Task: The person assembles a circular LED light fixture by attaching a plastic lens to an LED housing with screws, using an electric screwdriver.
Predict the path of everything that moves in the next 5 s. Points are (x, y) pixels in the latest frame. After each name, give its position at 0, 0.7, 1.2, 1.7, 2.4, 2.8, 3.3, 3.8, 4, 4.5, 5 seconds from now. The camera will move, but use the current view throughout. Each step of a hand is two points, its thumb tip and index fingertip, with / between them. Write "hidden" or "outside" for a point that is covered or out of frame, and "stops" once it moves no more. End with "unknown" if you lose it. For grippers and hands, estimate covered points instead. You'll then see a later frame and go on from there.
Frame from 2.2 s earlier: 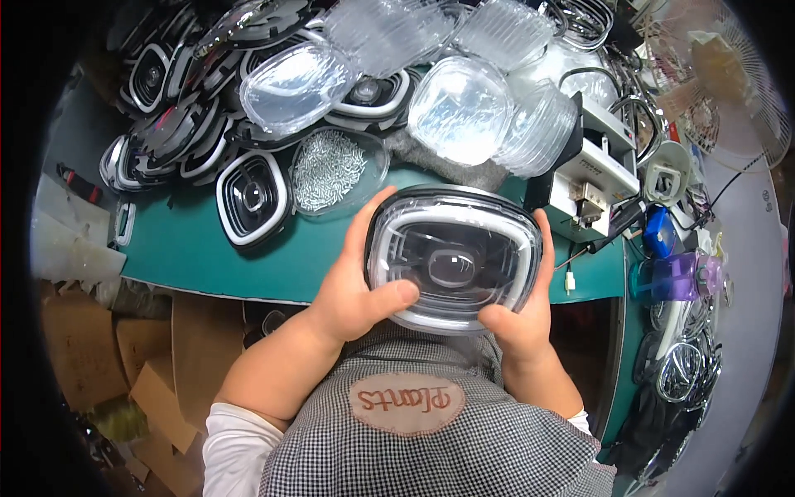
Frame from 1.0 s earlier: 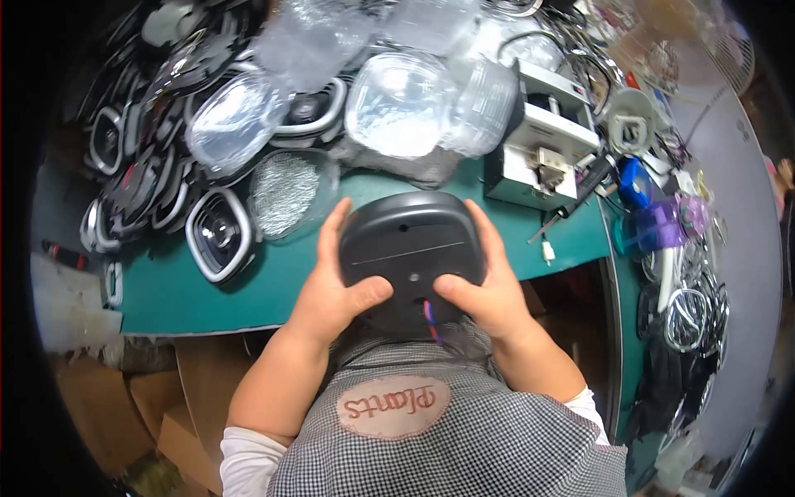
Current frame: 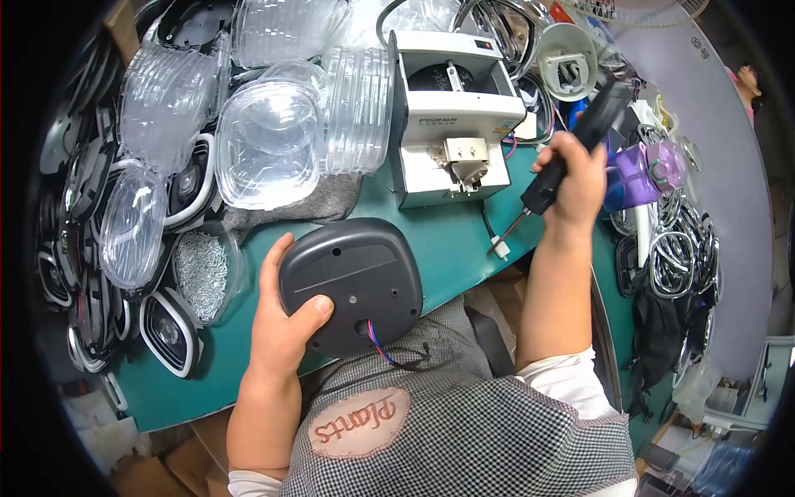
black LED light housing with clear lens: (350, 287) (353, 283) (352, 280) (364, 271) (360, 256) (362, 256) (360, 275) stops
black electric screwdriver: (574, 149) (618, 163) (578, 155) (366, 478) (294, 489) (314, 477) (671, 223) (629, 148) (610, 126) (534, 367) (494, 414)
left hand: (327, 300)/(294, 239) (330, 295)/(296, 236) (325, 289)/(292, 237) (337, 274)/(303, 232) (343, 270)/(301, 227) (346, 270)/(307, 227) (338, 281)/(306, 229) (325, 279)/(296, 231) (323, 279)/(297, 232) (327, 278)/(296, 230) (330, 278)/(298, 229)
right hand: (563, 137)/(573, 117) (707, 277)/(652, 107) (698, 269)/(582, 85) outside outside/(285, 432) outside/(311, 412) (748, 321)/(711, 139) (707, 191)/(602, 89) (696, 151)/(568, 70) (700, 456)/(650, 238) outside/(572, 334)

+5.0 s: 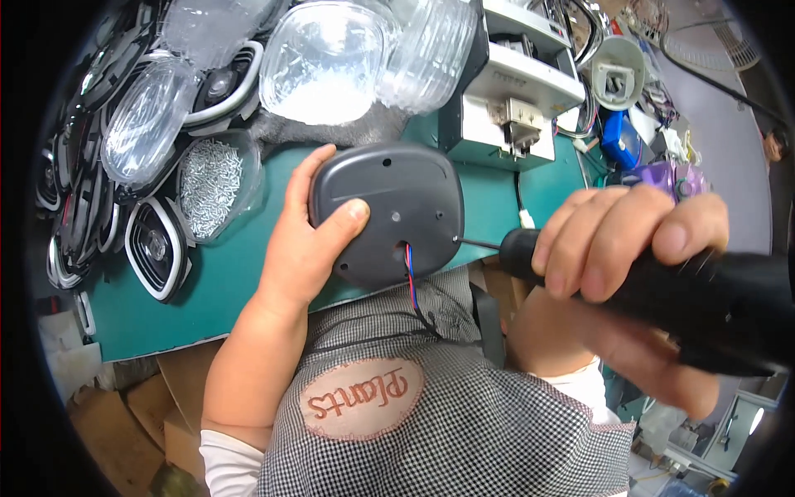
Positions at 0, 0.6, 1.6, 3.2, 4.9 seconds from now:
black electric screwdriver: (658, 286) (618, 320) (610, 325) (651, 255) (584, 132)
left hand: (363, 206)/(332, 155) (369, 215)/(333, 157) (380, 235)/(335, 162) stops
right hand: (669, 478)/(689, 231) (583, 427)/(570, 280) (580, 420)/(578, 298) (669, 446)/(737, 237) (646, 288)/(532, 72)

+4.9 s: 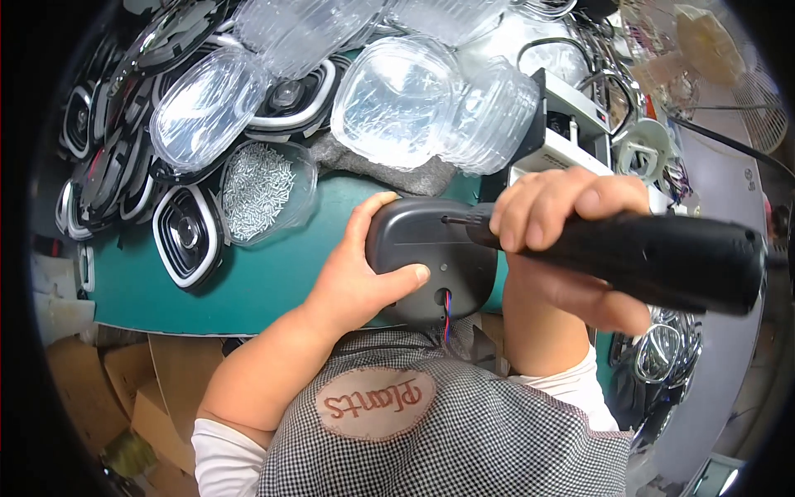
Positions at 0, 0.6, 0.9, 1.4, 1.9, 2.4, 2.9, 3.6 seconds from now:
black electric screwdriver: (615, 248) (630, 198) (616, 199) (687, 284) (675, 265) (682, 244) (642, 310) (595, 284)
left hand: (425, 274)/(395, 199) (409, 254)/(385, 195) (407, 252)/(382, 194) (409, 251)/(384, 193) (410, 254)/(388, 193) (414, 252)/(394, 194) (422, 258)/(405, 203) (419, 264)/(406, 204)
right hand: (632, 357)/(592, 197) (636, 181)/(646, 179) (622, 185)/(626, 185) (715, 333)/(720, 266) (707, 339)/(709, 237) (725, 323)/(706, 195) (638, 472)/(727, 286) (565, 430)/(579, 228)

